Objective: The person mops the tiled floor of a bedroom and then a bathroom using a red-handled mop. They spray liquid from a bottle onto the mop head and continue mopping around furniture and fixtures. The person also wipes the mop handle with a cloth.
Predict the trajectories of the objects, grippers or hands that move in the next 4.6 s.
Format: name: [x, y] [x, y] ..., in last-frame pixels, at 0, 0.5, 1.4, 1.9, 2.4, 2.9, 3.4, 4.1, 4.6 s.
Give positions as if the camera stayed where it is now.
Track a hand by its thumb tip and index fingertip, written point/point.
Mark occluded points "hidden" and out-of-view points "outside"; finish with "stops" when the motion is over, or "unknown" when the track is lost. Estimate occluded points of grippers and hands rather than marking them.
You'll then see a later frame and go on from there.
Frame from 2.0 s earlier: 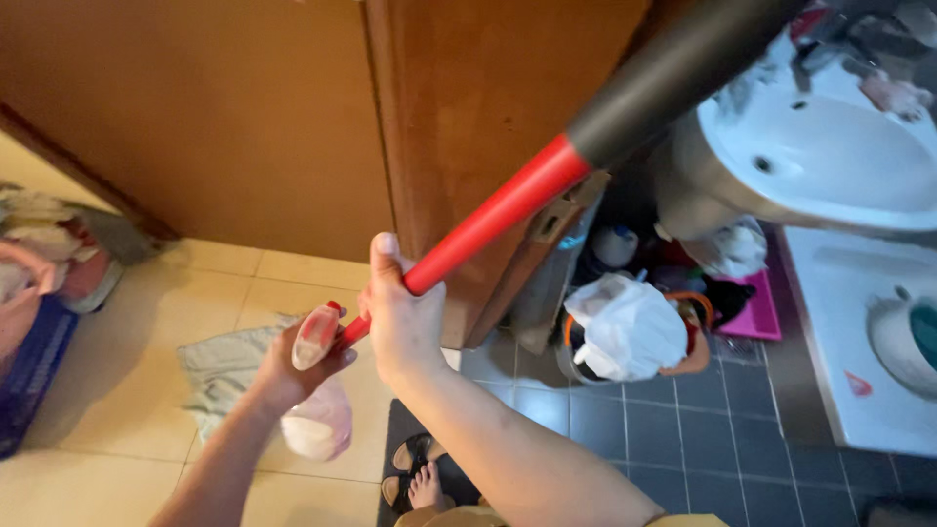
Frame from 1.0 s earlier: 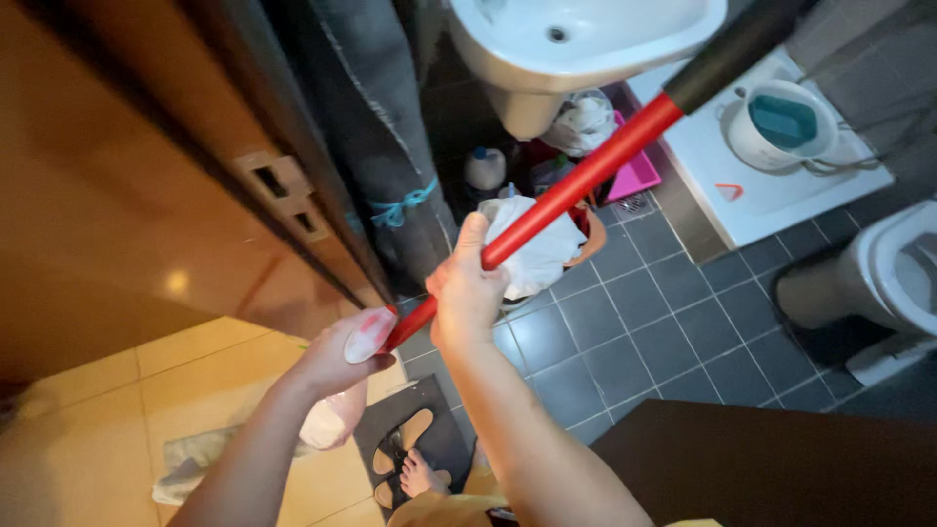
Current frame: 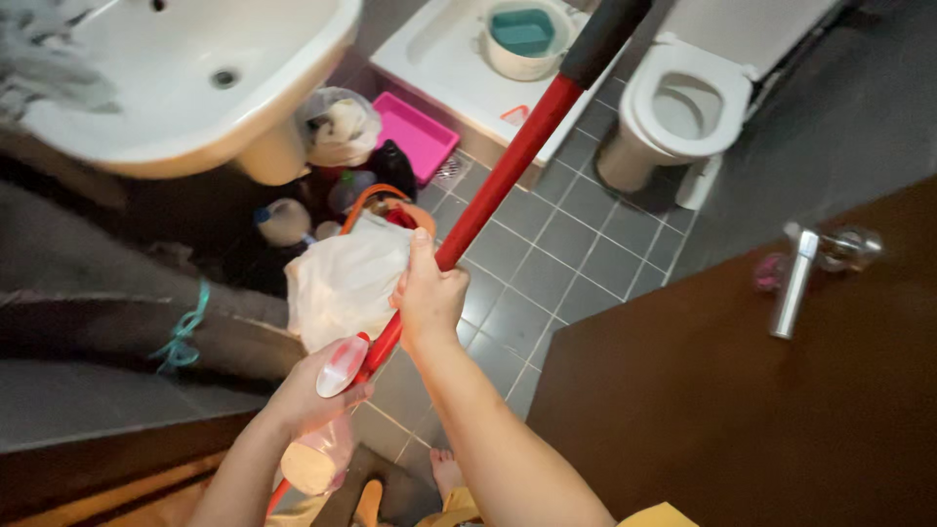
red-handled squeegee mop: [436, 271] [535, 216] [608, 143] [505, 211] [507, 200] [482, 175] [507, 128] [583, 84] [604, 83]
pale grey floor cloth: [297, 508] [361, 421] [576, 226] [564, 198] [573, 159] [578, 153] [578, 205] [513, 245] [503, 256]
clear spray bottle with red nozzle: [325, 425] [381, 358] [475, 285] [444, 292] [431, 234] [415, 236] [430, 231] [453, 212] [471, 161]
left hand: [372, 392]/[366, 346] [421, 330]/[413, 292] [512, 263]/[500, 234] [485, 263]/[480, 234] [464, 224]/[459, 194] [449, 217]/[446, 196] [463, 221]/[463, 188] [497, 197]/[497, 159] [522, 131]/[524, 112]
right hand: [421, 229]/[419, 272] [550, 146]/[541, 185] [603, 115]/[601, 115] [472, 197]/[488, 211] [487, 181]/[500, 192] [447, 160]/[463, 175] [485, 95]/[496, 129] [567, 37]/[562, 50] [597, 31]/[587, 65]

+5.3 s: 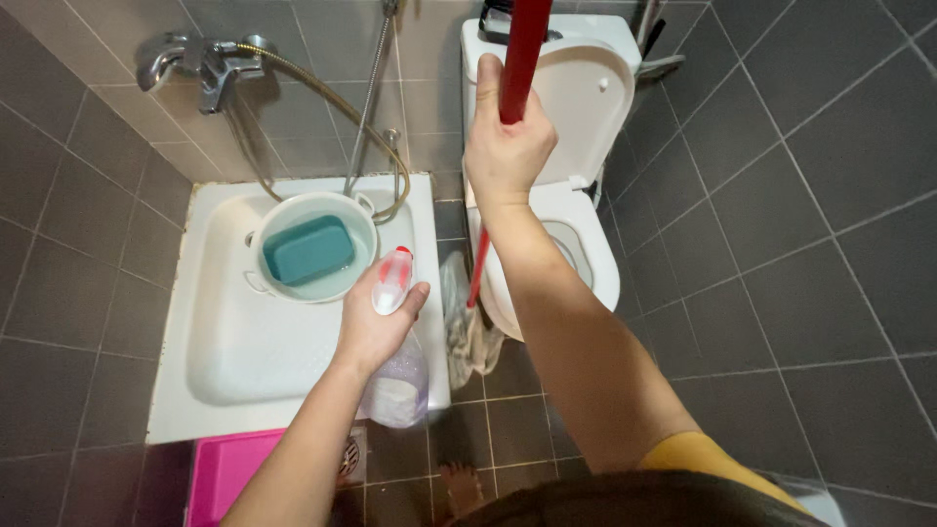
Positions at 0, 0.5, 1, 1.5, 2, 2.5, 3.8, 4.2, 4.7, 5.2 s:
red-handled squeegee mop: [507, 139] [434, 142] [440, 143] [397, 209] [518, 192] [672, 176] [833, 105] [823, 121] [762, 117] [674, 90]
pale grey floor cloth: [468, 329] [452, 278] [455, 281] [513, 295] [592, 275] [651, 317] [641, 250] [637, 291] [655, 268] [605, 252]
clear spray bottle with red nozzle: [394, 348] [396, 329] [406, 331] [426, 352] [521, 329] [621, 309] [609, 232] [605, 241] [587, 252] [516, 253]
left hand: [425, 289]/[408, 270] [427, 277]/[405, 248] [441, 282]/[421, 252] [472, 291]/[467, 265] [580, 295]/[576, 276] [668, 281]/[662, 263] [651, 208]/[638, 179] [645, 216]/[634, 191] [627, 221]/[612, 191] [553, 221]/[542, 191]
right hand: [487, 63]/[483, 94] [397, 111]/[402, 104] [415, 111]/[418, 127] [381, 205]/[376, 193] [508, 186]/[506, 193] [663, 165]/[656, 171] [857, 50]/[837, 72] [830, 72]/[821, 87] [762, 80]/[746, 104] [648, 69]/[654, 104]

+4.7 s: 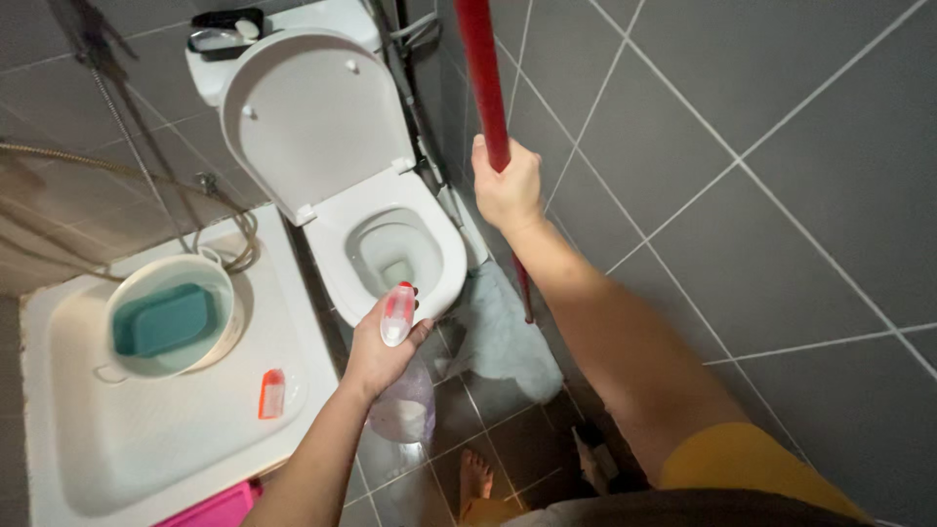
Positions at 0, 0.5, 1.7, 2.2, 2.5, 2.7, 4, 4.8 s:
red-handled squeegee mop: [501, 168] [329, 222] [12, 517] outside outside outside outside outside
pale grey floor cloth: [505, 337] [449, 347] [327, 459] [288, 448] [283, 412] [294, 395] [334, 314] [334, 314]
clear spray bottle with red nozzle: [401, 378] [310, 426] outside outside outside outside outside outside
white plastic bag: hidden hidden hidden hidden hidden hidden [262, 515] outside
left hand: [431, 322]/[409, 291] [339, 370]/[319, 337] outside outside outside outside outside outside
right hand: [477, 134]/[483, 158] [307, 206]/[341, 234] [4, 513]/[57, 508] outside outside outside [262, 526]/[265, 521] outside

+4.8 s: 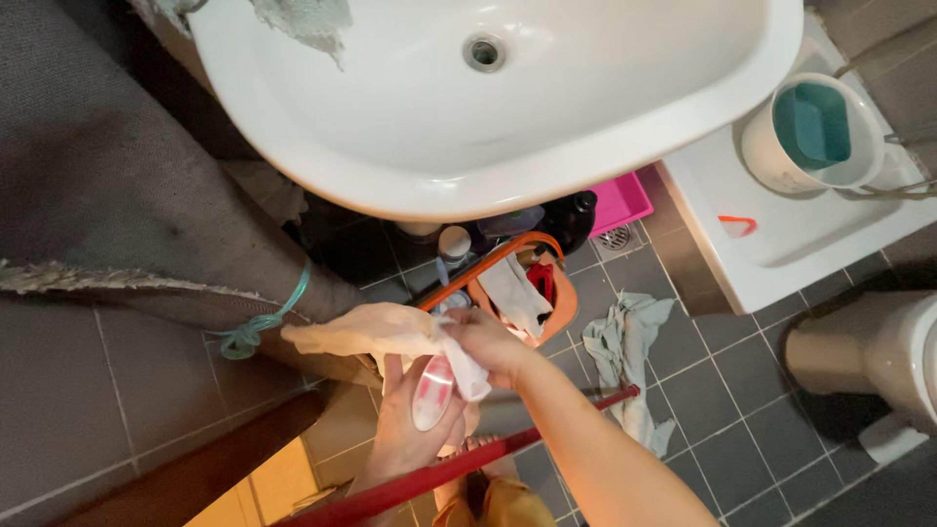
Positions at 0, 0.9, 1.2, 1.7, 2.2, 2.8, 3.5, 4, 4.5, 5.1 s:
clear spray bottle with red nozzle: [435, 403] [426, 425] [423, 411] [411, 385] [401, 396] [422, 422] [389, 376] [381, 363] [394, 346] [460, 332]
white plastic bag: [403, 340] [387, 387] [375, 360] [375, 317] [364, 324] [384, 361] [352, 316] [344, 301] [392, 314] [567, 329]
mop bucket with orange wringer and handle: [495, 300] [495, 300] [495, 300] [481, 295] [468, 299] [447, 301] [417, 276] [406, 269] [419, 272] [419, 272]
left hand: [463, 394]/[457, 361] [452, 416]/[445, 393] [447, 399]/[443, 379] [434, 381]/[426, 356] [426, 392]/[424, 365] [449, 416]/[443, 389] [412, 368]/[406, 345] [403, 353]/[397, 335] [419, 339]/[412, 314] [487, 321]/[474, 300]
right hand: [439, 328]/[434, 326] [417, 345]/[409, 341] [433, 309]/[432, 317] [424, 296]/[434, 296] [419, 305]/[427, 304] [396, 347]/[402, 343] [404, 317]/[411, 315] [382, 308]/[387, 307] [429, 343]/[430, 340] [527, 343]/[527, 313]

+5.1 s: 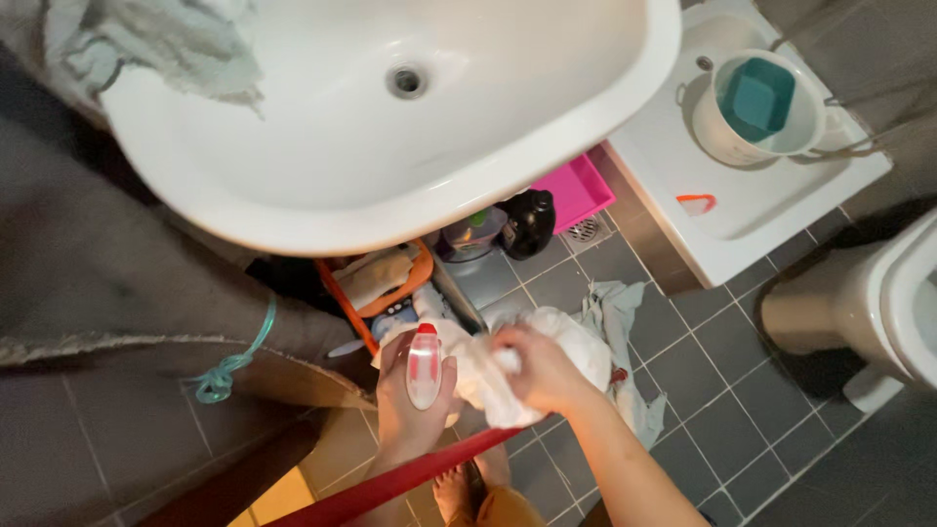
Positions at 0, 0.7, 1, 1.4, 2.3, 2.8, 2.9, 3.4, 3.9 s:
red-handled squeegee mop: [425, 467] [425, 467] [425, 467] [425, 467] [505, 428] [492, 295] [487, 290] [505, 277] [515, 277]
clear spray bottle with red nozzle: [425, 378] [901, 244] [876, 218] [789, 247] [748, 265] [644, 300] [610, 303] [502, 335] [511, 329]
white plastic bag: [520, 369] [535, 421] [537, 385] [525, 311] [527, 278] stops
left hand: [449, 364]/[436, 345] [482, 323]/[461, 314] [492, 318]/[474, 308] [495, 329]/[471, 318] [484, 308]/[453, 305] [459, 327]/[435, 330] [451, 336]/[428, 335] [422, 374]/[405, 362] [433, 361]/[418, 358]
right hand: [493, 378]/[491, 348] [527, 474]/[487, 442] [520, 417]/[510, 395] [532, 342]/[521, 324] [532, 435]/[519, 420] [532, 306]/[531, 295] [525, 298]/[528, 285] [546, 277]/[552, 265] [542, 285]/[550, 275]

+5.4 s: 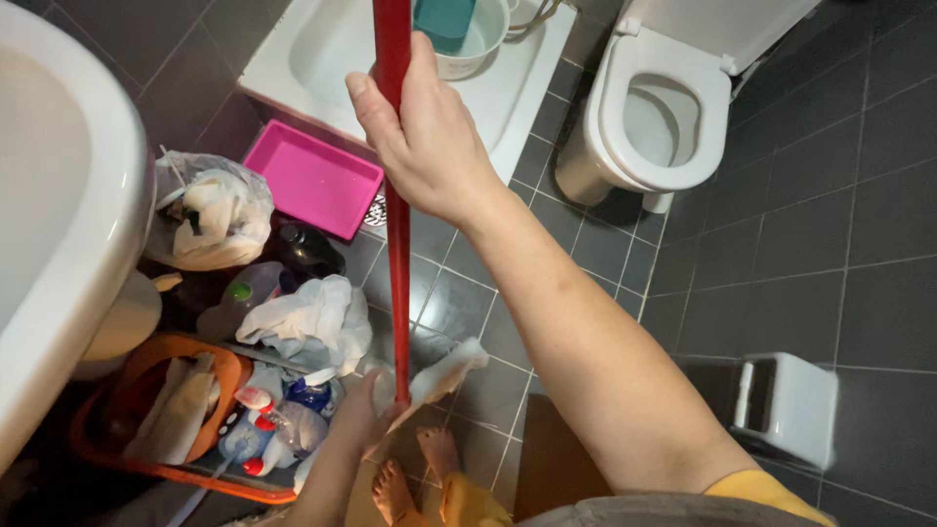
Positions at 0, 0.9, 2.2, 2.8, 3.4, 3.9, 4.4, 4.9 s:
red-handled squeegee mop: [395, 183] [358, 193] [377, 141] [377, 147] [388, 162] [426, 257] [458, 352] [459, 308]
pale grey floor cloth: [427, 381] [405, 318] [387, 255] [362, 220] [364, 190] [422, 179] [482, 168] [582, 123]
left hand: [401, 407]/[377, 369] [385, 286]/[372, 278] [351, 197]/[355, 190] [308, 143]/[338, 142] [266, 109]/[324, 120] [441, 225]/[408, 114] [527, 184]/[487, 62] unknown
right hand: [355, 81]/[383, 60] [324, 157]/[341, 142] [350, 127]/[372, 125] [355, 147]/[362, 130] [406, 203]/[406, 174] [454, 128]/[453, 41] [538, 185]/[565, 59] [432, 291]/[455, 226]

